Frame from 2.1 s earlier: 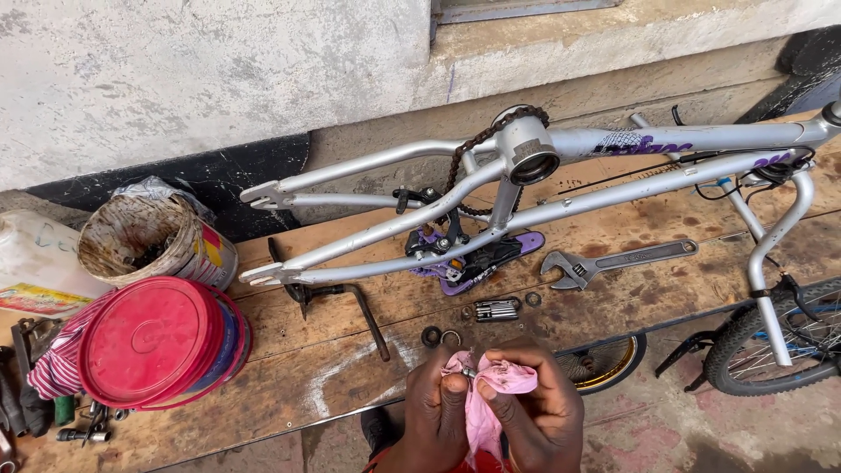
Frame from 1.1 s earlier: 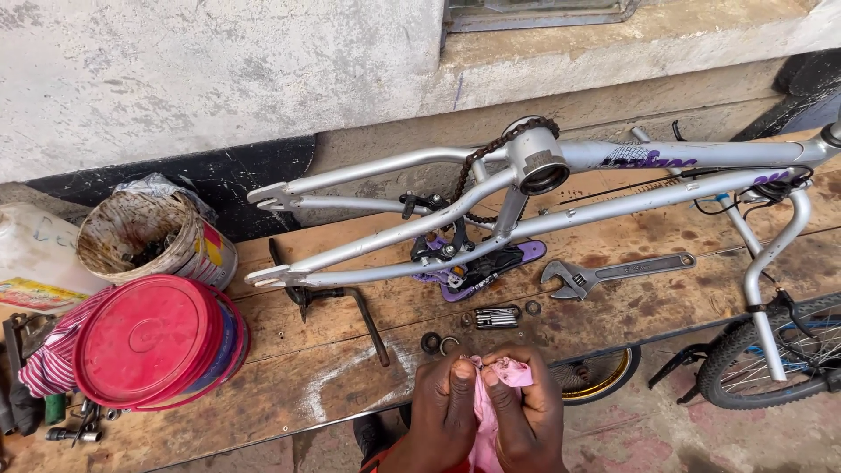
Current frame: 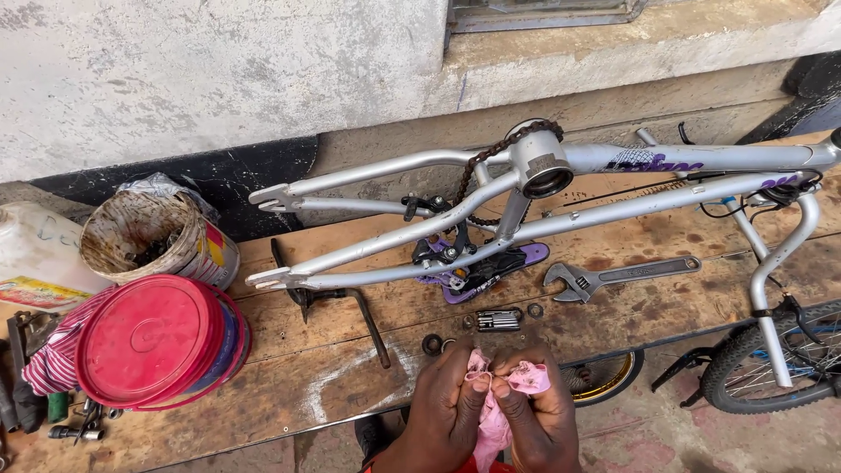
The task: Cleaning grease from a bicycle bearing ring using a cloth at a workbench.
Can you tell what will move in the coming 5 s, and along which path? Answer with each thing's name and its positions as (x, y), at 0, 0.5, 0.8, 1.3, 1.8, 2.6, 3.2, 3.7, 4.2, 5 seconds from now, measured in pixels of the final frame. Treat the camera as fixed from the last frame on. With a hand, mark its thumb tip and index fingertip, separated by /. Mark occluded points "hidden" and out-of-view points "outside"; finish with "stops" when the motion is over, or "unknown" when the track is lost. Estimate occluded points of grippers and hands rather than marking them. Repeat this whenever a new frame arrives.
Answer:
pink cloth: (497, 401) (495, 395) (501, 388) (513, 388) (497, 397) (490, 381) (487, 399) (495, 393) (508, 398) (485, 386)
metal ball bearing ring: (481, 376) hidden hidden hidden hidden (514, 351) (502, 384) (499, 385) (493, 373) (483, 354)
left hand: (483, 375)/(481, 377) (476, 355)/(503, 355) (484, 372)/(503, 337) (495, 381)/(511, 383) (484, 372)/(492, 392) (479, 403)/(479, 353) (506, 388)/(498, 390) (487, 375)/(483, 380) (497, 384)/(500, 368) (468, 357)/(483, 376)
right hand: (499, 378)/(501, 372) (516, 381)/(527, 377) (524, 378)/(541, 380) (518, 338)/(512, 331) (513, 390)/(518, 379) (534, 370)/(554, 364) (519, 396)/(537, 395) (516, 387)/(526, 374) (525, 382)/(529, 366) (546, 387)/(551, 372)

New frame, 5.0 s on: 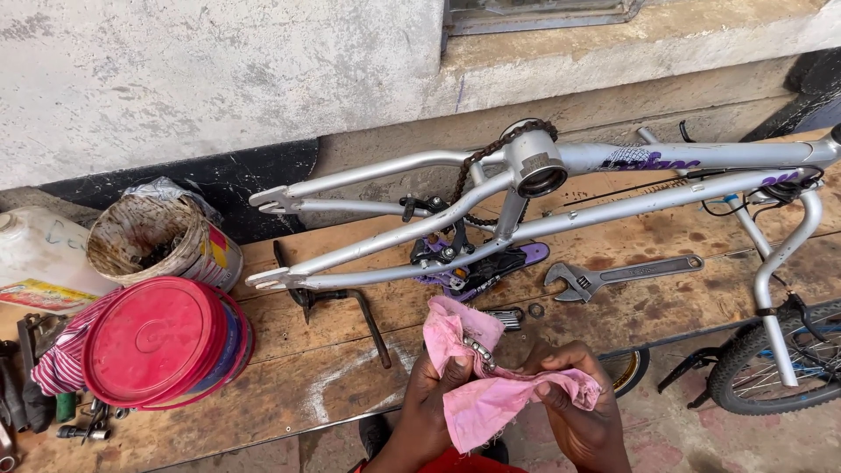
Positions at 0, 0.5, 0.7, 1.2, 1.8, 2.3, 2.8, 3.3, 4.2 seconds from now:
pink cloth: (481, 384) (474, 383) (479, 385) (485, 389) (501, 364) (470, 353) (478, 374) (478, 382) (453, 371)
metal ball bearing ring: (478, 352) (488, 360) (492, 362) (489, 365) (479, 362) (473, 359) (470, 358) (463, 355) (449, 350)
left hand: (463, 355)/(479, 374) (458, 354)/(469, 374) (467, 367)/(487, 345) (475, 380)/(491, 366) (469, 361)/(489, 350) (444, 360)/(450, 320) (436, 373)/(433, 348) (469, 383)/(497, 366) (419, 355)/(421, 334)
right hand: (541, 384)/(546, 369) (497, 370)/(499, 362) (514, 376)/(525, 368) (510, 386)/(523, 387) (526, 349)/(512, 332) (536, 355)/(533, 315) (576, 366)/(560, 380) (503, 356)/(484, 361) (507, 398)/(499, 415)

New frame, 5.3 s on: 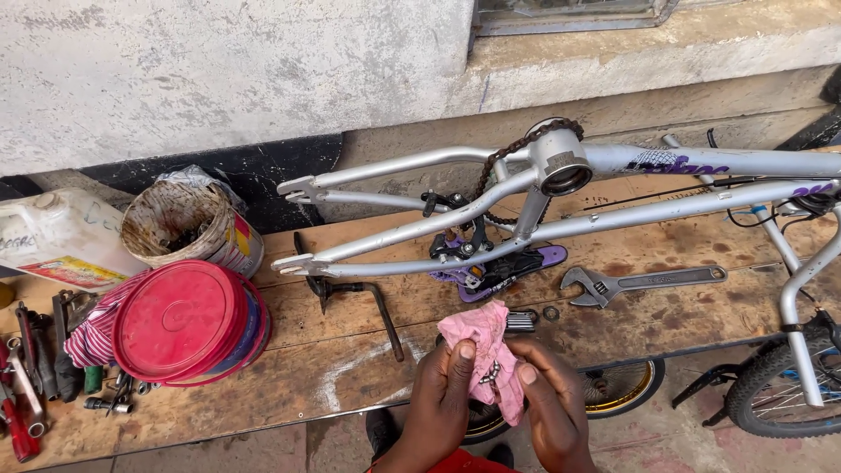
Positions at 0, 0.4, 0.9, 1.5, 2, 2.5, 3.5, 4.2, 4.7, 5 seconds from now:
pink cloth: (486, 352) (491, 350) (460, 339) (518, 375) (485, 374) (490, 363) (499, 362) (487, 349) (483, 383) (478, 389)
metal ball bearing ring: (489, 373) (488, 381) (511, 353) (507, 354) (512, 423) (519, 426) (675, 421) (501, 352) (492, 359) (486, 363)
left hand: (469, 348)/(475, 377) (478, 353)/(468, 379) (402, 326)/(411, 331) (482, 361)/(482, 390) (460, 343)/(462, 352) (494, 375)/(499, 378) (456, 307)/(459, 305) (481, 345)/(478, 336) (486, 339)/(475, 376) (472, 322)/(491, 351)
right hand: (526, 364)/(499, 343) (491, 358)/(472, 349) (529, 346)/(531, 367) (526, 347)/(535, 375) (520, 405)/(515, 421) (524, 405)/(519, 421) (682, 401)/(661, 420) (511, 334)/(508, 352) (502, 349)/(505, 381) (502, 351)/(501, 382)

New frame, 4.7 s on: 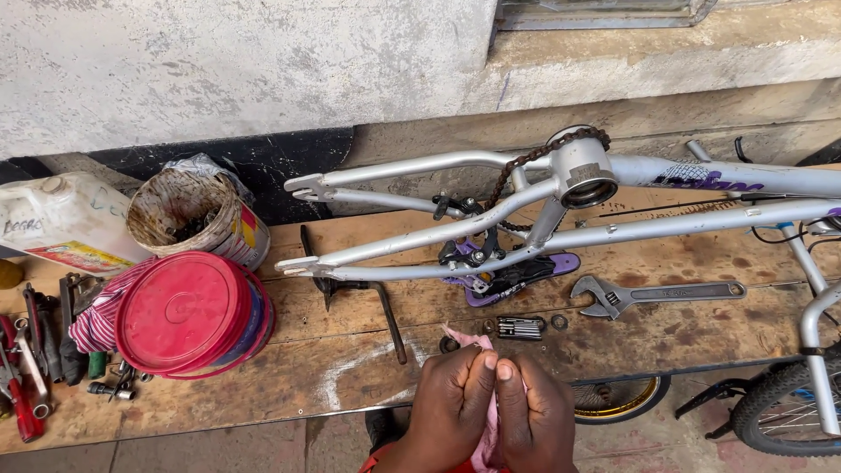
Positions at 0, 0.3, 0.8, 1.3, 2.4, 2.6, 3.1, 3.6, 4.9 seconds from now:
pink cloth: (488, 401) (481, 405) (487, 415) (491, 379) (480, 363) (499, 376) (487, 371) (486, 380) (489, 386)
metal ball bearing ring: (497, 374) (491, 379) (485, 385) (492, 390) (506, 389) (509, 389) hidden hidden (504, 360)
left hand: (493, 355)/(479, 393) (479, 335)/(497, 366) (474, 346)/(471, 378) (480, 352)/(466, 391) (484, 350)/(476, 385) (496, 361)/(480, 388) (487, 353)/(476, 385) (481, 352)/(470, 385) (486, 367)/(501, 361)
right hand: (508, 367)/(510, 399) (509, 369)/(506, 400) (534, 359)/(521, 360) (505, 380)/(495, 358) (500, 361)/(496, 390) (503, 345)/(503, 352) (505, 354)/(508, 390) (500, 365)/(499, 398) (525, 361)/(495, 364)

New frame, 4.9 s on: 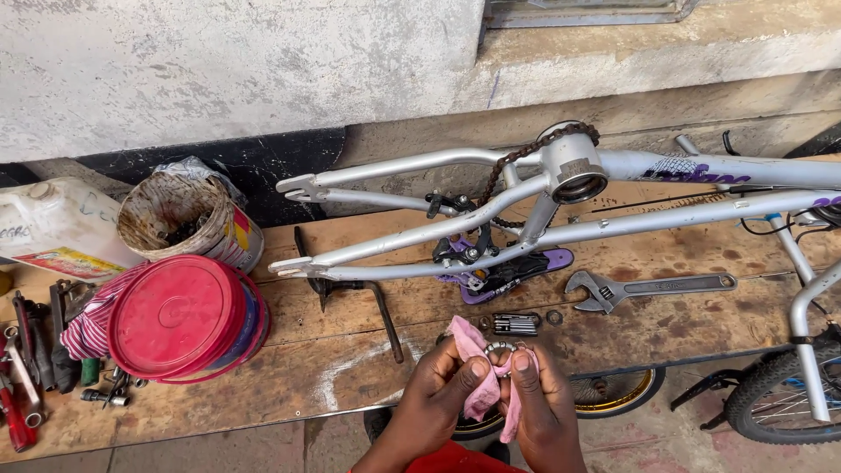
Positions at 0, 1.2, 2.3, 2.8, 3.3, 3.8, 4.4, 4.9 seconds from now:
pink cloth: (486, 381) (501, 392) (469, 360) (369, 364) (393, 363) (478, 339) (472, 347) (467, 325)
metal ball bearing ring: (501, 355) (521, 395) (462, 347) (399, 399) (420, 376) (494, 327) (495, 321) (496, 317)
left hand: (483, 362)/(498, 356) (506, 378)/(493, 391) (452, 336)/(455, 361) (388, 384)/(398, 326) (394, 366)/(407, 343) (475, 306)/(475, 326) (465, 308)/(459, 334) (434, 348)/(422, 348)
right hand: (522, 356)/(492, 360) (527, 353)/(535, 394) (491, 332)/(490, 337) unknown

